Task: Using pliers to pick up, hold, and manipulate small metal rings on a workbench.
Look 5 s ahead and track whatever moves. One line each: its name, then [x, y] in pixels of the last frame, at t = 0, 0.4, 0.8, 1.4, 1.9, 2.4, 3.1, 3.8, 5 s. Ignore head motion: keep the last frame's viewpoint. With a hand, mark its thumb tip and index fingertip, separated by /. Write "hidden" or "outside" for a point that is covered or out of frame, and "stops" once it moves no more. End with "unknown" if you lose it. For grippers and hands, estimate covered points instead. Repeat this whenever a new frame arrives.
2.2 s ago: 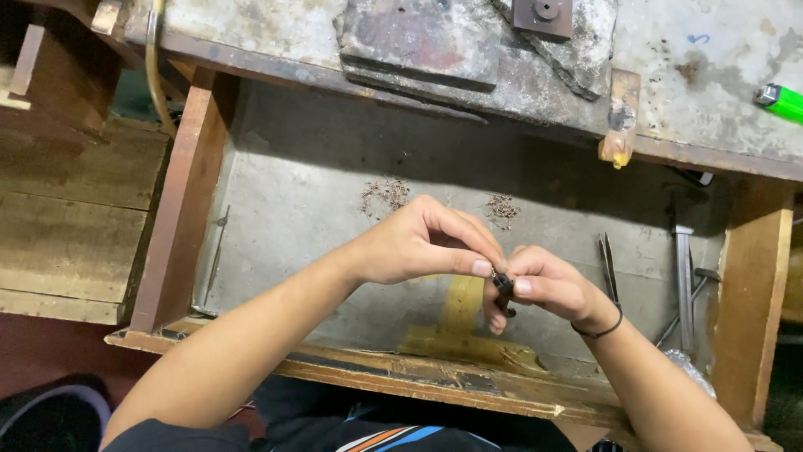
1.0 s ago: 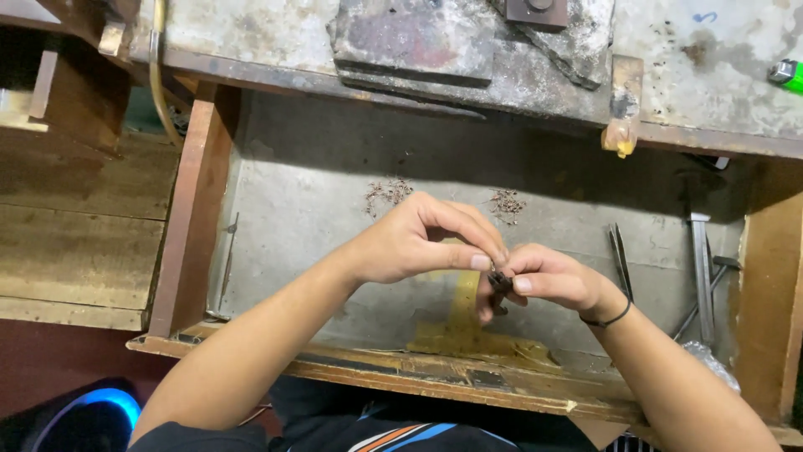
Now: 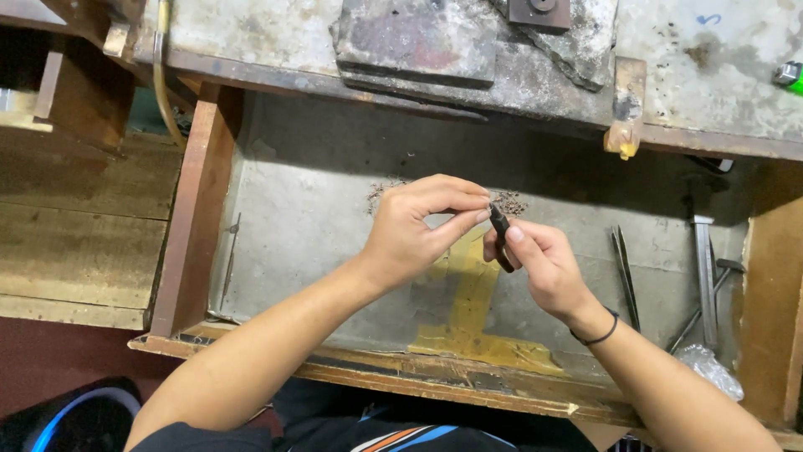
small dark pliers: [501, 230] [492, 224] [448, 318] [456, 304] [462, 281] [504, 216] [509, 213] stops
small metal wire ring: hidden hidden hidden hidden hidden [483, 179] [495, 192] [496, 194] [488, 195]
left hand: [483, 211]/[490, 201] [476, 201]/[481, 192] [485, 206]/[494, 200] [412, 212]/[418, 205] [428, 209]/[429, 206] [468, 191]/[478, 177] [480, 198]/[485, 190] [485, 203]/[488, 187] [478, 204]/[479, 194]
right hand: [509, 225]/[501, 267] [503, 227]/[508, 266] [454, 323]/[478, 322] [464, 309]/[487, 310] [464, 289]/[492, 295] [509, 220]/[522, 246] [511, 219]/[522, 245] [511, 218]/[522, 259] [504, 214]/[524, 243]

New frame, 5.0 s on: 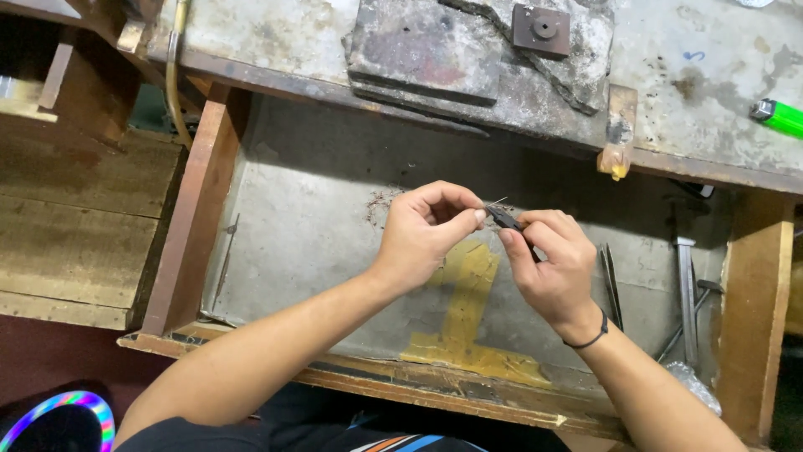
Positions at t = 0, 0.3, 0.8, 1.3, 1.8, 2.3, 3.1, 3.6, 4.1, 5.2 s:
small dark pliers: [511, 223] [516, 218] [521, 217] [513, 219] [519, 221] [520, 223] [534, 223] [538, 228] [546, 227] [540, 231]
small metal wire ring: [489, 206] [499, 202] [502, 199] [495, 206] [497, 208] [497, 209] hidden hidden [500, 229] [500, 230]
left hand: [481, 214]/[482, 205] [477, 213]/[478, 204] [479, 216]/[480, 207] [490, 220]/[494, 203] [489, 222]/[495, 202] [489, 221]/[496, 204] [498, 229]/[504, 198] [488, 242]/[512, 193] [494, 231]/[502, 217] [497, 232]/[508, 218]
right hand: [505, 225]/[521, 254] [518, 219]/[526, 249] [522, 217]/[530, 247] [515, 222]/[526, 255] [520, 224]/[532, 247] [520, 225]/[532, 248] [522, 228]/[539, 248] [501, 233]/[503, 232] [507, 234]/[508, 234] [502, 243]/[499, 242]

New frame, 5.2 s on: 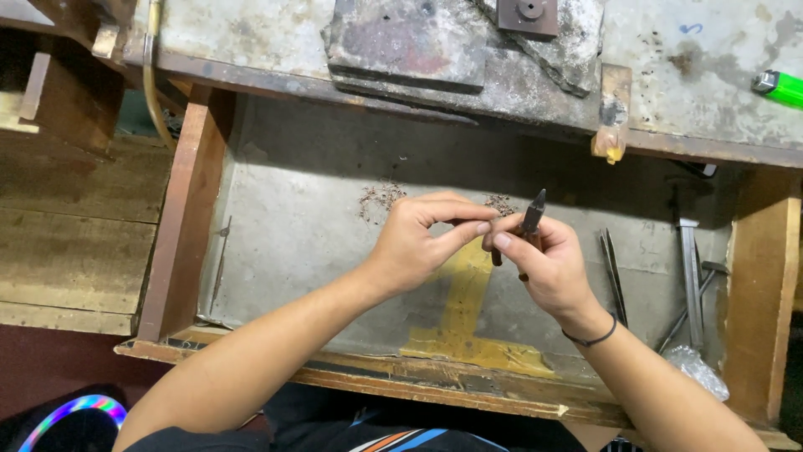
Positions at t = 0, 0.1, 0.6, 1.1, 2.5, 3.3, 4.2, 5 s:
small dark pliers: [532, 221] [532, 222] [527, 220] [508, 220] [507, 218] [503, 245] [505, 247] [503, 226]
left hand: [486, 224]/[497, 209] [487, 222]/[496, 206] [489, 228]/[495, 212] [486, 216]/[488, 198] [483, 218]/[482, 200] [491, 228]/[499, 211] [488, 230]/[497, 214] [480, 222]/[483, 207]
right hand: [493, 235]/[491, 234] [491, 237]/[491, 235] [490, 237]/[491, 231] [510, 224]/[518, 254] [505, 218]/[520, 252] [523, 250]/[476, 278] [518, 247]/[476, 279] [509, 234]/[515, 266]

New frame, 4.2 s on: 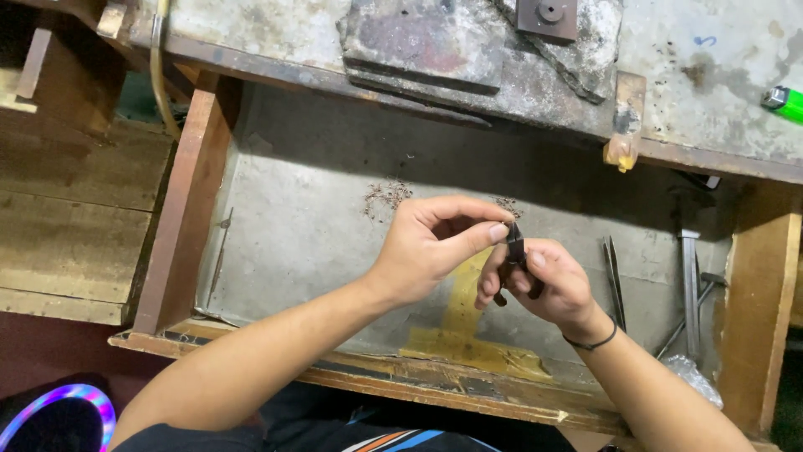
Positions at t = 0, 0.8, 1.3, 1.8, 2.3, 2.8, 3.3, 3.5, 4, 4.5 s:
small dark pliers: [516, 251] [515, 230] [518, 232] [512, 240] [514, 228] [515, 242] [521, 265] [523, 284] [522, 311] [521, 308]
small metal wire ring: [509, 225] [500, 215] [505, 217] [505, 220] [501, 215] [505, 219] [516, 248] [514, 270] [510, 299] [507, 297]
left hand: [504, 233]/[513, 218] [495, 226]/[499, 210] [496, 225]/[500, 210] [495, 224]/[500, 212] [493, 225]/[496, 211] [500, 232]/[504, 208] [502, 246]/[515, 230] [507, 271]/[522, 254] [501, 302]/[519, 287] [500, 301]/[516, 287]
right hand: [530, 252]/[485, 283] [521, 239]/[524, 270] [520, 240]/[524, 267] [523, 247]/[489, 264] [517, 233]/[524, 269] [523, 246]/[509, 275] [533, 268]/[485, 285] [536, 288]/[503, 314] [531, 305]/[547, 337] [527, 299]/[521, 337]

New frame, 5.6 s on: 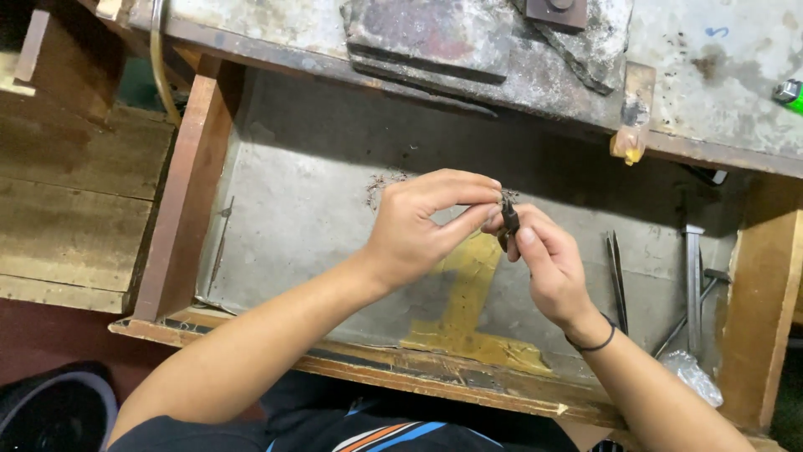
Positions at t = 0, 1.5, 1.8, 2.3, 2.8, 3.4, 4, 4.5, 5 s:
small dark pliers: [509, 220] [456, 279] [447, 327] [431, 358] [444, 339] [434, 338] [433, 349] [444, 359] [439, 341]
small metal wire ring: [503, 198] [489, 178] hidden hidden hidden hidden hidden hidden hidden
left hand: [493, 204]/[502, 196] [484, 181]/[486, 171] [503, 208]/[510, 204] [457, 189]/[460, 175] [400, 208]/[406, 207] [403, 184]/[409, 177] [398, 181]/[407, 176] [459, 248]/[461, 230] [414, 206]/[422, 203]
right hand: [524, 228]/[507, 257] [458, 287]/[477, 292] [450, 339]/[469, 332] [438, 365]/[450, 362] [450, 365]/[474, 349] [447, 356]/[468, 351] [447, 359]/[466, 356] [452, 374]/[472, 364] [451, 358]/[467, 352]

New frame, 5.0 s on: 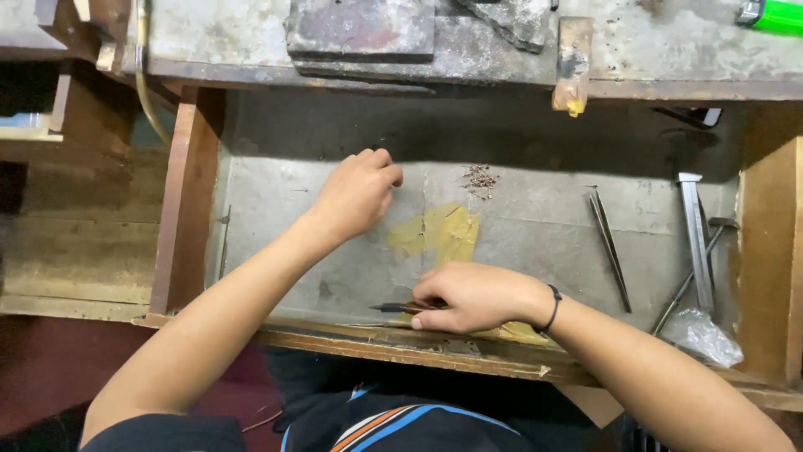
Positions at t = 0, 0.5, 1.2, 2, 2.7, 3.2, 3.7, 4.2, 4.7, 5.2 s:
small dark pliers: [406, 308] [401, 298] [398, 323] [395, 337] [391, 331] [396, 332] [405, 325] [400, 322] [401, 306] [438, 225]
left hand: [385, 189]/[393, 185] [572, 182]/[594, 179] [562, 171]/[571, 170] [299, 182]/[301, 174] [311, 218]/[308, 199] [312, 184]/[306, 166] [331, 232]/[332, 192] [353, 194]/[358, 175] [318, 161]/[339, 158] [372, 195]/[371, 144]
right hand: [417, 322]/[437, 317] [403, 312]/[431, 313] [404, 335]/[418, 333] [412, 347]/[423, 341] [401, 344]/[420, 341] [410, 336]/[421, 339] [419, 328]/[424, 330] [418, 326]/[424, 327] [409, 313]/[425, 312] [452, 243]/[467, 235]

